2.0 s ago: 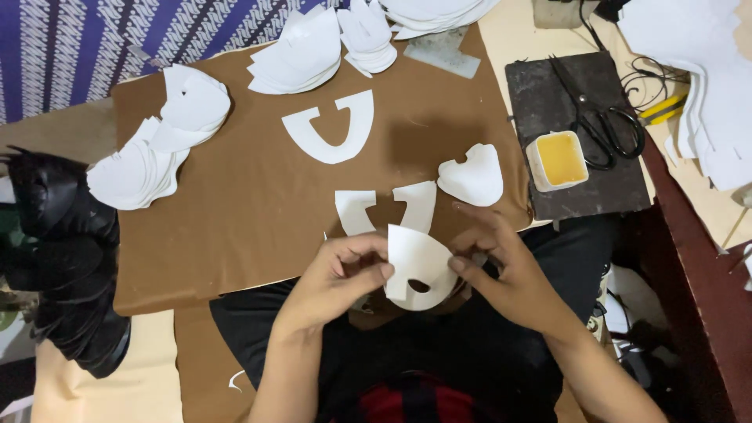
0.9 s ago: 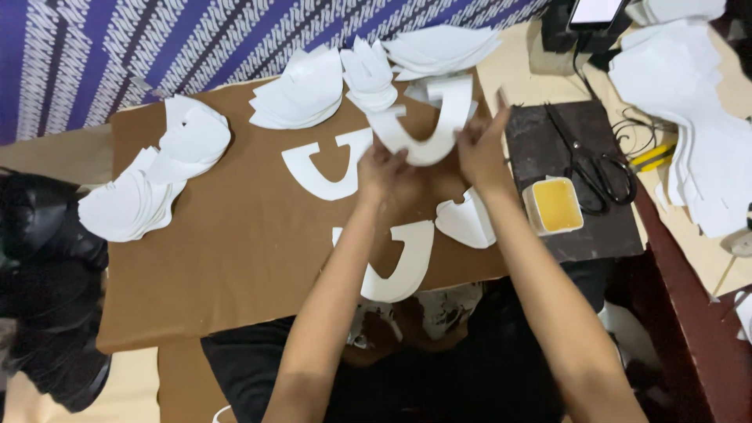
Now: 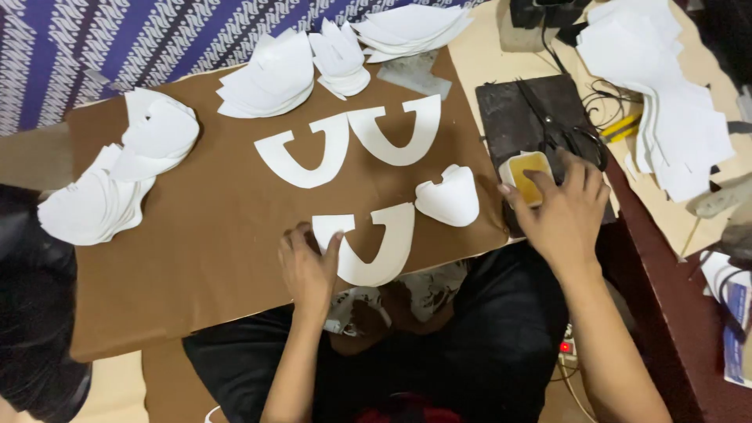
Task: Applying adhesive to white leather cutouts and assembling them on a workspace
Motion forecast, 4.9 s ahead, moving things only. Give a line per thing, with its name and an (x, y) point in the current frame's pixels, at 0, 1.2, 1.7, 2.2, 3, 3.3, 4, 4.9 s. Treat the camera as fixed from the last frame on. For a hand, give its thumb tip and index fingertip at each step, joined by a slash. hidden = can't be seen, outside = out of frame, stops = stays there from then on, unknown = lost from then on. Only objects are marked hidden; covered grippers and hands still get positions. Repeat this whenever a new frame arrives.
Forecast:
white U-shaped leather cutout: (368, 268) (365, 325) (398, 335) (414, 360) (414, 358) (409, 357) (383, 344) (368, 354)
left hand: (339, 234)/(307, 227) (343, 265)/(344, 250) (373, 277)/(373, 270) (391, 304)/(395, 288) (395, 305)/(400, 290) (390, 298)/(399, 282) (383, 291)/(390, 273) (368, 279)/(378, 262)
right hand: (505, 190)/(529, 176) (529, 222)/(547, 203) (513, 264)/(503, 248) (439, 324)/(412, 291) (454, 346)/(409, 300) (455, 351)/(409, 312) (413, 311)/(422, 268) (417, 337)/(417, 300)

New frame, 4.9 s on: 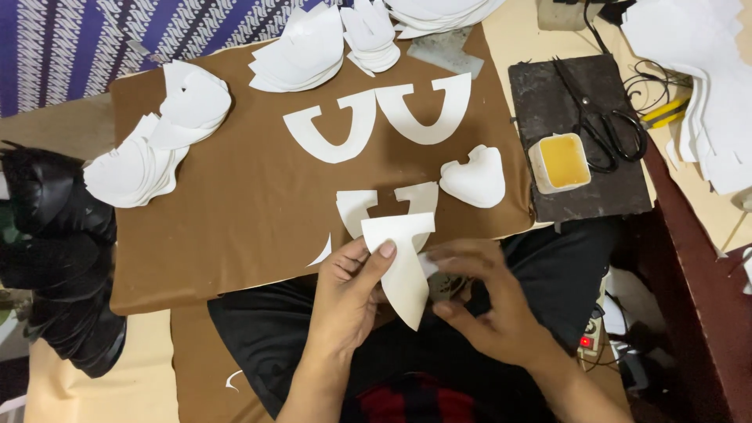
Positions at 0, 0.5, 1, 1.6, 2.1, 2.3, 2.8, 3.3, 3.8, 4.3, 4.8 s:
white U-shaped leather cutout: (403, 268) (413, 270) (410, 264) (412, 263) (413, 264) (416, 260) (420, 265) (420, 255) (415, 263) (392, 243) (390, 252)
left hand: (391, 246)/(401, 231) (409, 269)/(410, 249) (402, 258)/(402, 238) (402, 261)/(408, 240) (406, 259)/(419, 253) (418, 270)/(432, 261) (414, 265)/(433, 254) (418, 273)/(432, 258) (410, 265)/(424, 252) (387, 252)/(389, 238) (378, 251)/(376, 230)
right hand: (437, 304)/(439, 267) (435, 281)/(422, 246) (432, 305)/(425, 283) (434, 293)/(425, 267) (434, 292)/(425, 273) (432, 287)/(424, 257) (431, 296)/(422, 255) (439, 287)/(431, 256) (432, 300)/(429, 282) (505, 251)/(544, 212) (548, 189)/(559, 173)

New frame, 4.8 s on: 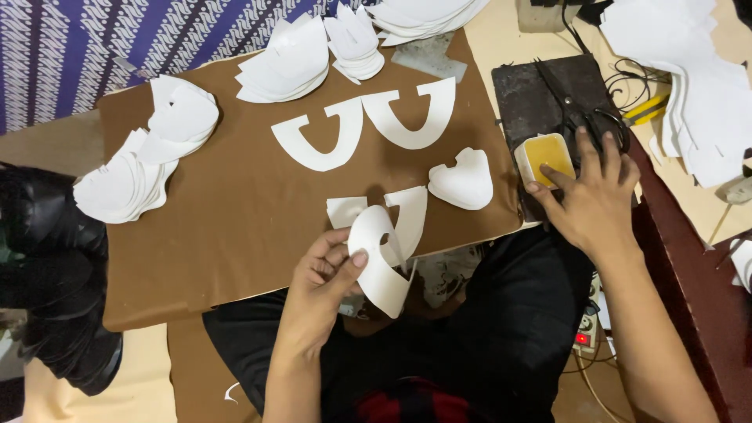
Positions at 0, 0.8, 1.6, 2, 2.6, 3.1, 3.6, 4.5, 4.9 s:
white U-shaped leather cutout: (376, 256) (403, 250) (413, 267) (414, 267) (413, 278) (403, 252) (405, 263) (400, 273) (396, 272)
left hand: (363, 255)/(362, 235) (397, 253)/(400, 231) (406, 263)/(418, 249) (410, 273)/(418, 250) (413, 277)/(420, 259) (407, 272)/(412, 242) (408, 266)/(418, 250) (406, 289)/(415, 261) (401, 283)/(412, 252)
right hand: (531, 187)/(542, 171) (543, 200)/(564, 202) (454, 302)/(419, 268) (431, 293)/(427, 258) (436, 307)/(418, 257) (421, 291)/(417, 262) (438, 302)/(422, 268) (433, 325)/(416, 285) (445, 342)/(423, 313)

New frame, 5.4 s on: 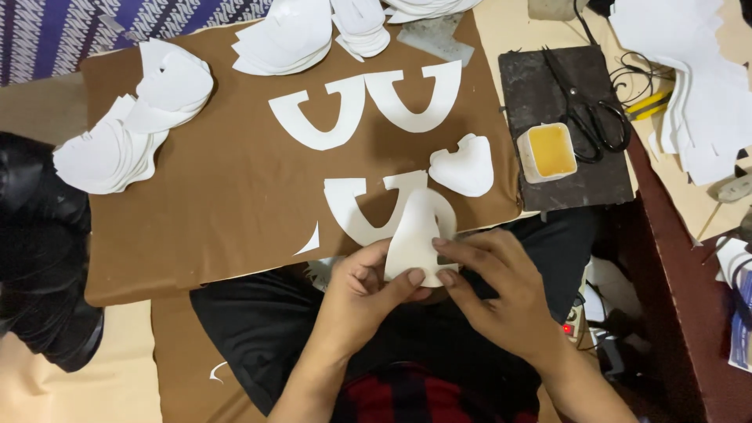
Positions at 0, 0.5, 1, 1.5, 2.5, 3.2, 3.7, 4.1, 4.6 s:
white U-shaped leather cutout: (416, 241) (415, 241) (418, 243) (417, 249) (420, 261) (445, 193) (533, 58) (516, 100) (516, 97)
left hand: (421, 274)/(424, 242) (416, 269)/(427, 242) (421, 274)/(418, 266) (413, 269)/(421, 272) (398, 269)/(402, 263) (408, 188)/(407, 188) (502, 57)/(500, 63) (383, 183)/(357, 175) (362, 210)/(322, 193)
right hand: (444, 271)/(439, 244) (437, 307)/(427, 276) (438, 286)/(445, 247) (444, 312)/(424, 268) (459, 251)/(454, 185) (489, 180)/(543, 117) (574, 54)/outside (549, 97)/(598, 44) (395, 209)/(431, 166)

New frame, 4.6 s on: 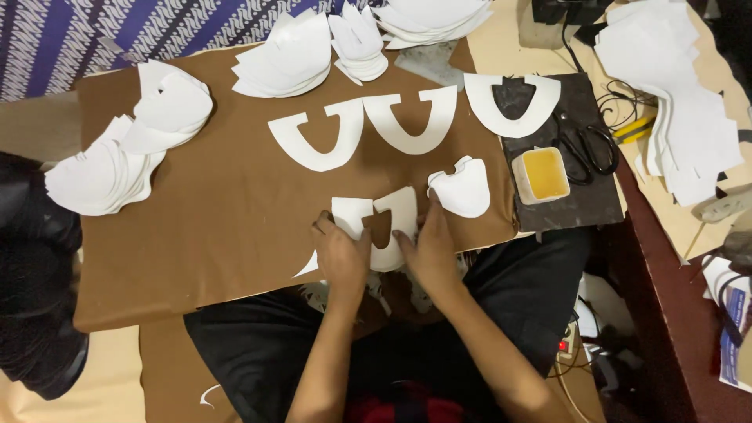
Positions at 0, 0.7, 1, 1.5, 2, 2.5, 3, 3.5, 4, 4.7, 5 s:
stack of white U-shaped cutouts: (383, 249) (383, 250) (381, 230) outside (437, 37) (439, 47) stops
stack of small notched white cutouts: (461, 188) (461, 188) (460, 184) (461, 179) (466, 172) (471, 187) (479, 215) (496, 212) stops
notched rounded white leather cutout: hidden hidden hidden hidden hidden hidden hidden hidden (460, 207) (429, 219) (439, 240)
left hand: (364, 231)/(324, 214) (392, 252)/(359, 240) (372, 235)/(355, 219) outside (416, 45)/(397, 42) (445, 195)/(425, 179) (440, 203)/(447, 184) (454, 206)/(429, 181) (450, 197)/(437, 193) (419, 205)/(418, 195) (446, 242)/(444, 227)
right hand: (399, 231)/(434, 189) (417, 223)/(447, 188) (457, 191)/(486, 163) (455, 189)/(482, 166) (456, 189)/(487, 164) (461, 186)/(495, 171) (487, 217)/(529, 185) (538, 185)/(547, 177) (545, 207)/(558, 191) (544, 210)/(572, 203) (539, 253)/(533, 240)

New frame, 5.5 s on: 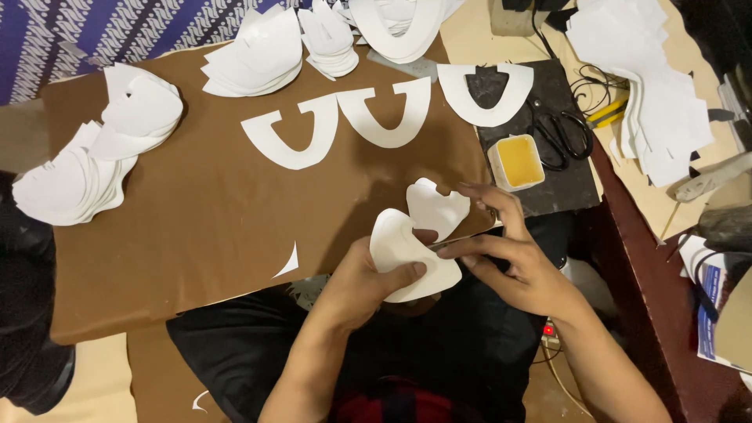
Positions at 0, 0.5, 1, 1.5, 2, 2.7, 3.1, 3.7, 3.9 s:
notched rounded white leather cutout: (411, 258) (405, 254) (403, 245) (409, 284) (406, 292) (396, 262) (390, 250) (413, 277) (407, 286)
left hand: (435, 269)/(436, 242) (426, 259)/(427, 230) (399, 237)/(405, 212) (429, 273)/(423, 272) (421, 284)/(429, 265) (404, 237)/(411, 224) (378, 229)/(383, 211) (406, 269)/(412, 222) (424, 272)/(426, 257)
right hand: (462, 256)/(441, 252) (465, 252)/(446, 253) (444, 252)/(460, 201) (440, 268)/(443, 227) (450, 253)/(428, 247) (461, 260)/(437, 258) (459, 267)/(439, 257) (439, 269)/(454, 198) (439, 266)/(433, 225)

